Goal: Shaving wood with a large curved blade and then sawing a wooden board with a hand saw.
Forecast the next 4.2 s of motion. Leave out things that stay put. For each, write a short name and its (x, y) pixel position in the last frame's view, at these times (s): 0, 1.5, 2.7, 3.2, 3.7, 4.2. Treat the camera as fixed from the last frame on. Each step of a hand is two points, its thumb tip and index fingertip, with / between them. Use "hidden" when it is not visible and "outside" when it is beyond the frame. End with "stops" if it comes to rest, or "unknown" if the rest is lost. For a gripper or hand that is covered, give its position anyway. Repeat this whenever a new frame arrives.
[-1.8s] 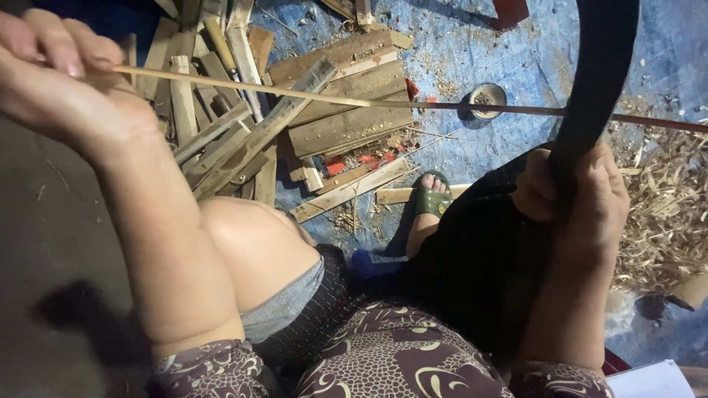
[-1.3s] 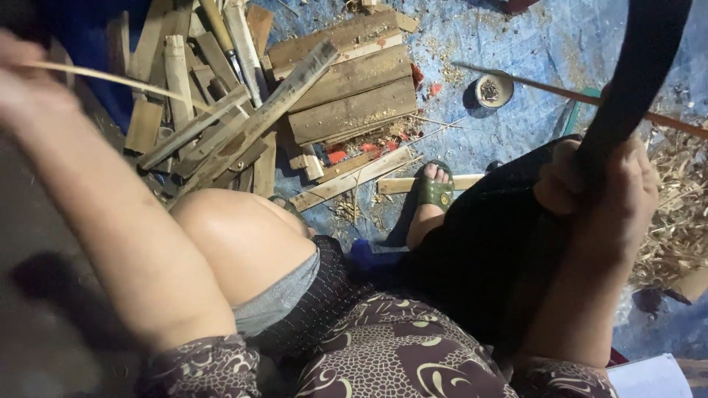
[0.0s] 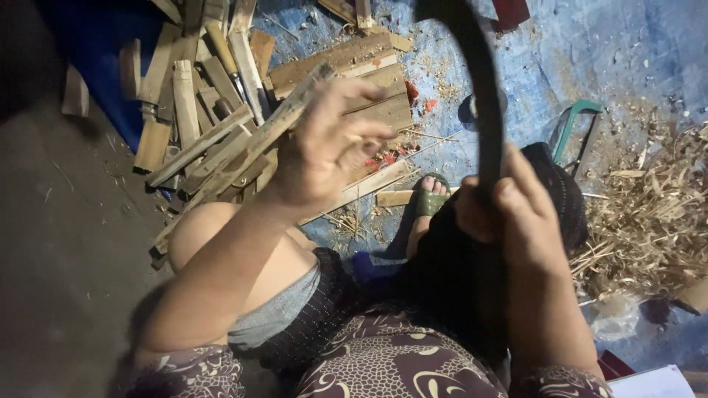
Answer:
large curved dark blade: (490, 138) (425, 150) (420, 150) (420, 151) (421, 153) (473, 142)
left hand: (375, 134)/(388, 134) (415, 161)/(411, 186) (423, 167)/(413, 197) (424, 176)/(407, 204) (423, 176)/(417, 196) (431, 171)/(430, 181)
right hand: (500, 185)/(478, 131) (448, 195)/(407, 186) (450, 210)/(414, 172) (451, 215)/(416, 184) (448, 217)/(428, 171) (490, 198)/(452, 176)

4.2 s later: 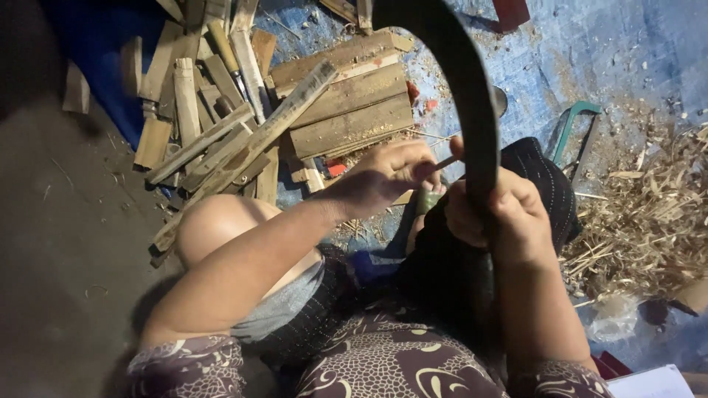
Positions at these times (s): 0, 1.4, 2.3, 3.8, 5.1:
large curved dark blade: (480, 138) (484, 135) (434, 141) (529, 122) (475, 136)
long thin bamboo strip: (442, 164) (378, 168) (394, 168) (503, 126) (450, 159)
left hand: (436, 168)/(435, 178) (437, 171)/(425, 175) (440, 179)/(413, 188) (193, 34)/(250, 81) (444, 161)/(452, 175)
right hand: (496, 195)/(458, 173) (525, 177)/(441, 149) (468, 181)/(440, 207) (531, 173)/(510, 175) (501, 187)/(454, 189)

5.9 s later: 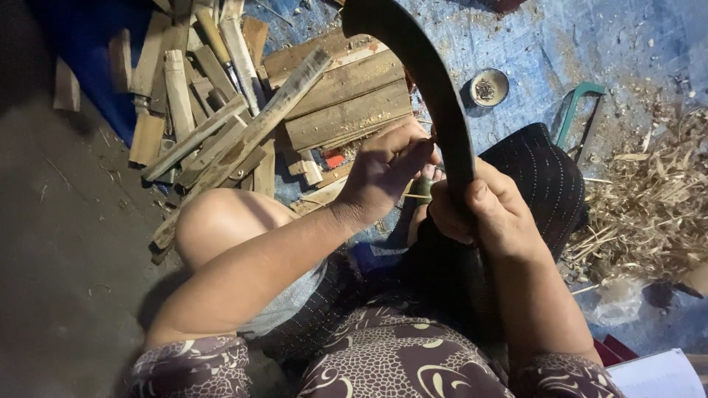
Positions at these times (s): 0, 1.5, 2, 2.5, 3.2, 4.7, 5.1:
large curved dark blade: (451, 127) (446, 132) (445, 132) (448, 133) (446, 133) (480, 115) (480, 121)
long thin bamboo strip: (431, 137) (428, 138) (426, 140) (417, 149) (378, 153) (397, 137) (432, 145)
left hand: (435, 144)/(438, 167) (439, 146)/(423, 176) (447, 149)/(426, 174) (437, 154)/(424, 178) (441, 166)/(420, 176) (421, 140)/(417, 150) (431, 149)/(425, 159)
right hand: (480, 184)/(435, 173) (474, 178)/(436, 192) (473, 181)/(438, 195) (474, 187)/(434, 184) (483, 192)/(433, 182) (507, 170)/(451, 163) (510, 175)/(445, 142)

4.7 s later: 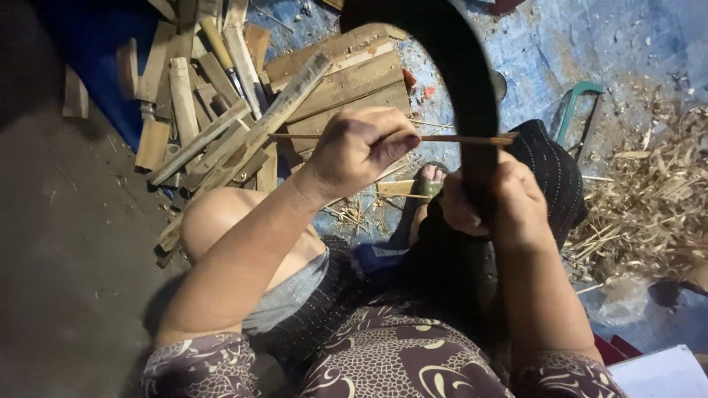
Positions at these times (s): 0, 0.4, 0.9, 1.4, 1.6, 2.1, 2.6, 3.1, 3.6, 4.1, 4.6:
large curved dark blade: (477, 116) (477, 122) (440, 108) (423, 105) (418, 105) (463, 117) (445, 125) (453, 125) (453, 124) (467, 119) (469, 121)
long thin bamboo strip: (396, 138) (430, 146) (448, 135) (441, 138) (428, 134) (443, 126) (455, 142) (436, 129) (402, 113) (418, 116) (433, 125)
left hand: (420, 141)/(416, 151) (429, 149)/(424, 160) (448, 157)/(417, 117) (453, 157)/(418, 115) (445, 142)/(436, 139) (385, 123)/(422, 115) (422, 123)/(432, 127) (390, 108)/(407, 93) (360, 71)/(383, 93) (356, 55)/(375, 83) (385, 84)/(389, 89)
right hand: (505, 169)/(450, 164) (507, 174)/(442, 142) (453, 167)/(436, 138) (437, 180)/(430, 133) (430, 184)/(432, 127) (471, 174)/(447, 138) (458, 177)/(428, 159) (461, 183)/(437, 169) (462, 184)/(438, 176) (473, 182)/(447, 151) (476, 182)/(450, 148)

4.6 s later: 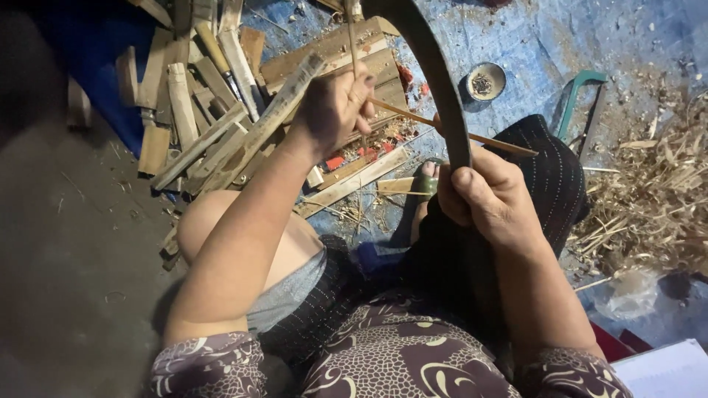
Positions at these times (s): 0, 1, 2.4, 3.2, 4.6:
large curved dark blade: (450, 113) (417, 123) (426, 131) (418, 138) (423, 143)
long thin bamboo strip: (418, 118) (279, 79) (325, 146) (328, 133) (338, 145)
left hand: (370, 80)/(376, 85) (252, 48)/(280, 71) (407, 143)/(398, 151) (413, 161)/(383, 164) (407, 165)/(385, 171)
right hand: (459, 173)/(434, 140) (446, 184)/(432, 124) (458, 184)/(421, 146) (452, 194)/(413, 166) (460, 186)/(423, 179)

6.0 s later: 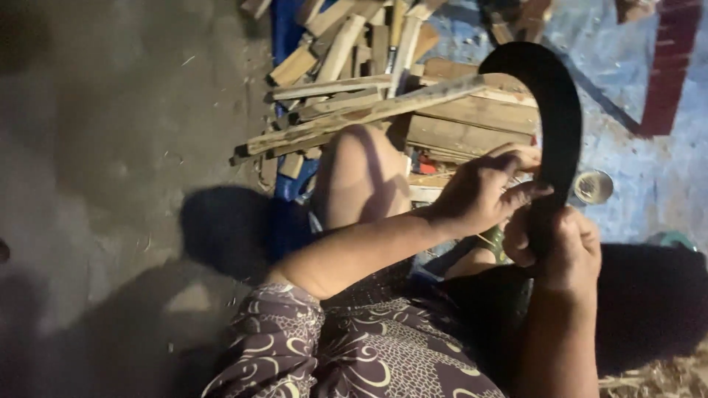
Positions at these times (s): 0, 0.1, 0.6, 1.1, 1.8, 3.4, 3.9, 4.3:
large curved dark blade: (559, 160) (558, 139) (524, 137) (537, 150) (474, 145) (610, 218) hidden hidden
long thin bamboo strip: (533, 172) (574, 142) hidden hidden hidden (496, 203) (570, 230) (690, 274)
left hand: (544, 192)/(539, 166) (529, 172)/(530, 158) (521, 120)/(519, 119) (529, 74)/(520, 64) (441, 129)/(445, 125) (278, 176)/(288, 180) (281, 166)/(284, 174) (411, 222)/(420, 209)
right hand: (568, 211)/(539, 228) (562, 199)/(540, 210) (534, 134)/(502, 122) (550, 124)/(546, 134) (491, 156)/(485, 186) (618, 220)/(599, 213) unknown

